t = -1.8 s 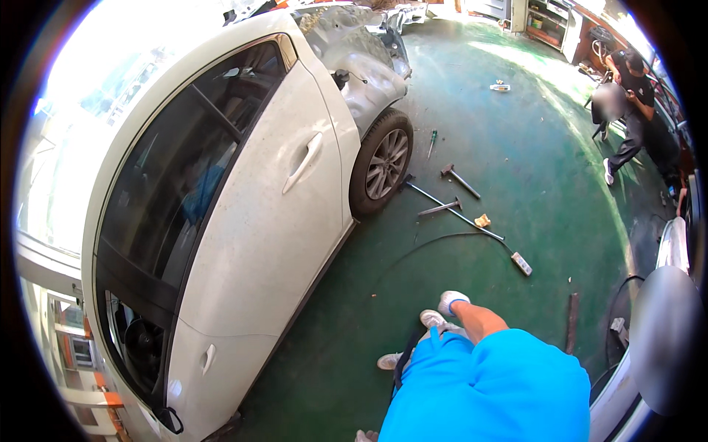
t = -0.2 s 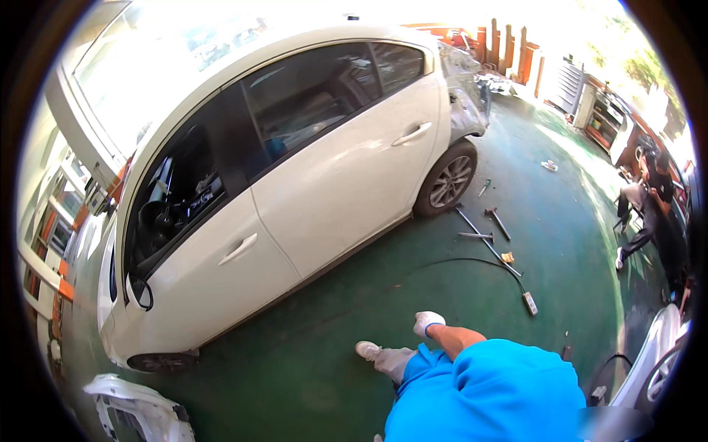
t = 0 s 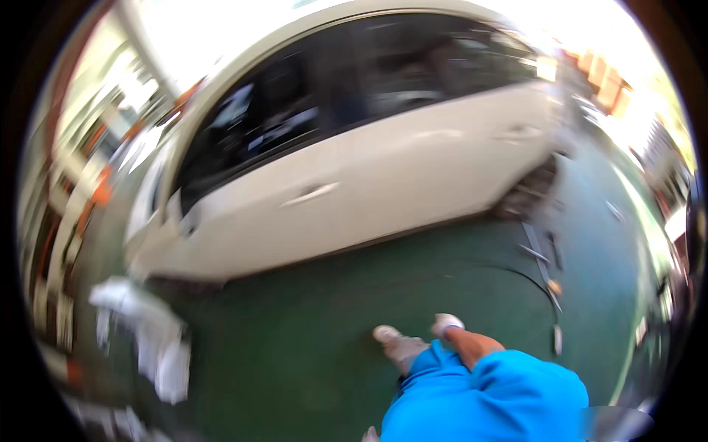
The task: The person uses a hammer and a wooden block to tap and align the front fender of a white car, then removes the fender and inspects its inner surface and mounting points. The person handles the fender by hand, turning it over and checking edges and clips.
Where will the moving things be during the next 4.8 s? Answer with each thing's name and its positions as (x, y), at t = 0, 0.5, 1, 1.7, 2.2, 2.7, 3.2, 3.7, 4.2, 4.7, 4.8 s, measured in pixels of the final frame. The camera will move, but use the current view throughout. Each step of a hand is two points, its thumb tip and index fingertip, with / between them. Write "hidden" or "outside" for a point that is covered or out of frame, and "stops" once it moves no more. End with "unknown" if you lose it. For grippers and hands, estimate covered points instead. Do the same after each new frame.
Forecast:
left hand: (372, 423)/(372, 424) (340, 423)/(349, 424) (297, 412)/(296, 414) (226, 383)/(228, 383) (184, 356)/(188, 359) (152, 341)/(155, 343) (145, 332)/(148, 334) (144, 328)/(147, 329) (129, 316)/(131, 318) (90, 287)/(89, 295) (86, 283)/(84, 290)
right hand: (436, 328)/(436, 323) (352, 300)/(355, 300) (259, 312)/(263, 313) (230, 291)/(231, 290) (166, 281)/(170, 282) (155, 277)/(159, 277) (146, 279)/(150, 280) (137, 275)/(140, 276) (131, 267)/(134, 268) (135, 261)/(138, 261) (135, 258)/(138, 258)

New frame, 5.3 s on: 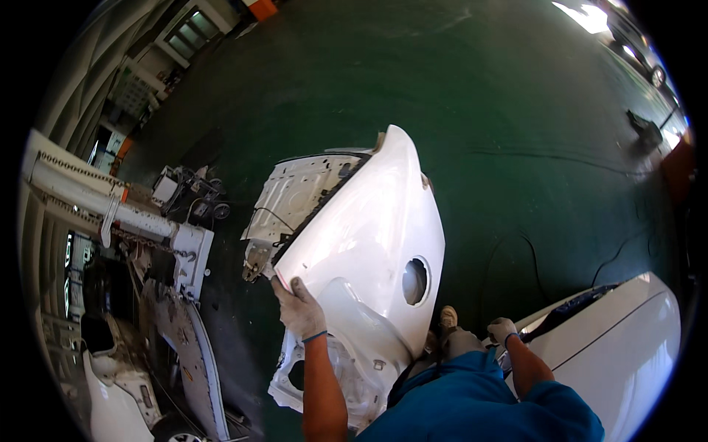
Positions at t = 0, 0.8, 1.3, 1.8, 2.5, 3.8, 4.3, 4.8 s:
left hand: (294, 279)/(272, 279) (288, 290)/(267, 289) (278, 290)/(253, 296) (275, 294)/(264, 315) (341, 208)/(330, 226) (394, 137)/(404, 150) (388, 139)/(409, 143) (393, 137)/(407, 138)
right hand: (490, 328)/(490, 328) (526, 263)/(525, 264) (524, 196)/(525, 197) (504, 150)/(506, 154) (434, 97)/(436, 101) (353, 21)/(351, 25) (373, 97)/(370, 104) (384, 145)/(377, 154)

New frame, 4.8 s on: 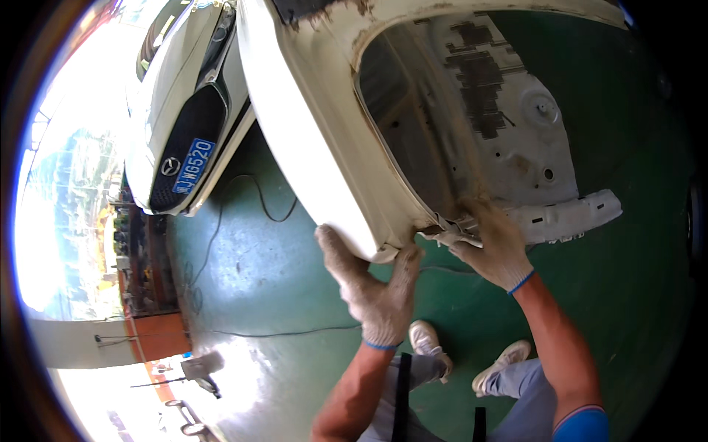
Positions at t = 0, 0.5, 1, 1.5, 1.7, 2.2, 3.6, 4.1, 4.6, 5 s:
left hand: (405, 251)/(322, 231) (461, 348)/(452, 317) (454, 359)/(440, 336) (403, 253)/(400, 236) (402, 243)/(401, 234) (412, 250)/(404, 233) (455, 326)/(446, 309) (423, 337)/(416, 317) (422, 340)/(418, 336) (421, 342)/(420, 338)
right hand: (458, 244)/(467, 205) (446, 237)/(451, 216) (446, 233)/(449, 213) (443, 232)/(444, 218) (444, 231)/(446, 217) (445, 232)/(447, 219) (447, 227)/(453, 212) (462, 211)/(466, 204) (487, 208)/(498, 196) (507, 207)/(522, 186)

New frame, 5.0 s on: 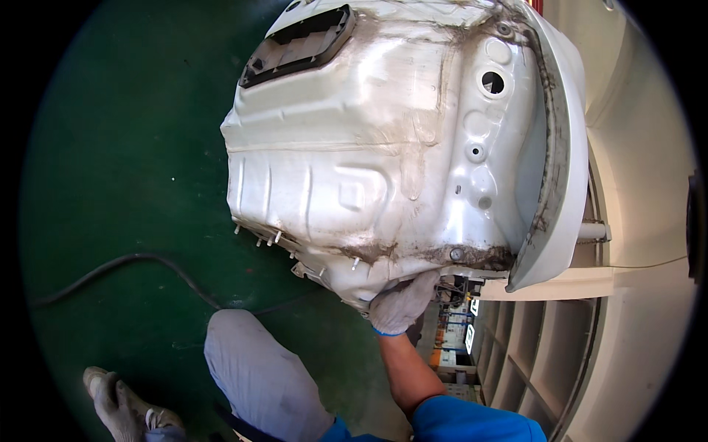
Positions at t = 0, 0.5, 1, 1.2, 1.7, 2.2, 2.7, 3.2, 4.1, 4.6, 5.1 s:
white car fender body panel: (409, 155) (409, 155) (409, 155) (409, 155) (409, 155) (409, 155) (409, 155) (435, 159) (443, 160) (424, 172) (418, 166)
left hand: (117, 388)/(111, 379) (113, 382)/(111, 377) (109, 378)/(108, 376) (107, 376)/(105, 374) (107, 370)/(107, 370) (119, 362)/(120, 364) (200, 352)/(196, 325) (571, 214)/(528, 193) (567, 231)/(509, 223) (576, 233)/(501, 227) (573, 213)/(484, 209)
right hand: (416, 272)/(421, 263) (399, 280)/(437, 275) (388, 284)/(440, 280) (388, 285)/(435, 282) (369, 279)/(382, 268) (380, 272)/(375, 258) (399, 265)/(392, 254) (405, 262)/(382, 243) (390, 257)/(378, 248) (391, 257)/(371, 246) (394, 271)/(366, 243)

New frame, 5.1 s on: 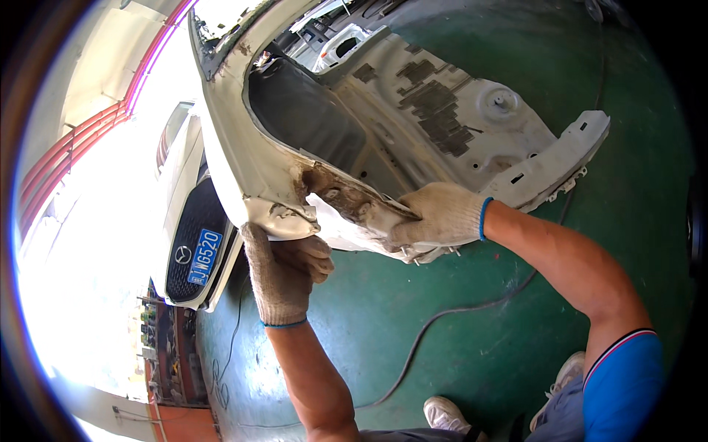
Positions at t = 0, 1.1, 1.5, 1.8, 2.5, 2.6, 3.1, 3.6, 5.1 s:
left hand: (240, 226)/(305, 220) (243, 226)/(310, 237) (245, 225)/(314, 232) (256, 229)/(317, 231) (273, 228)/(306, 233) (265, 228)/(296, 232) (256, 227)/(285, 229) stops
right hand: (396, 240)/(408, 224) (396, 244)/(407, 223) (401, 248)/(408, 226) (412, 249)/(407, 223) (451, 206)/(443, 197) (450, 202)/(444, 196) (448, 199)/(448, 192) (445, 202)/(446, 195) (441, 208)/(440, 200)

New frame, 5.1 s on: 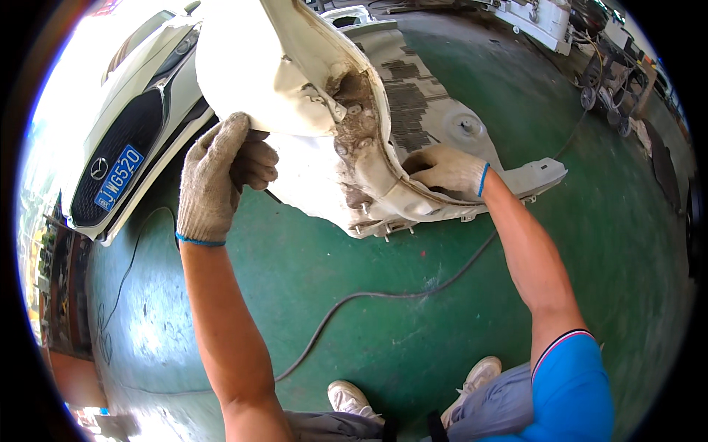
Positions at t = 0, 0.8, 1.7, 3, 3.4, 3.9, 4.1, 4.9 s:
white car fender body panel: (343, 116) (350, 112) (351, 115) (335, 146) (361, 117) (367, 118) (356, 118) (369, 100)
left hand: (237, 112)/(262, 139) (235, 116)/(260, 136) (229, 116)/(258, 136) (242, 110)/(269, 130) (230, 123)/(251, 129) (257, 118)/(270, 122) (258, 127)/(274, 128) (271, 150)/(318, 63)
right hand: (410, 181)/(405, 176) (408, 183)/(402, 179) (407, 181)/(401, 177) (420, 165)/(413, 159) (419, 165)/(423, 166) (426, 159)/(425, 166) (421, 158)/(419, 168) (396, 185)/(393, 175)

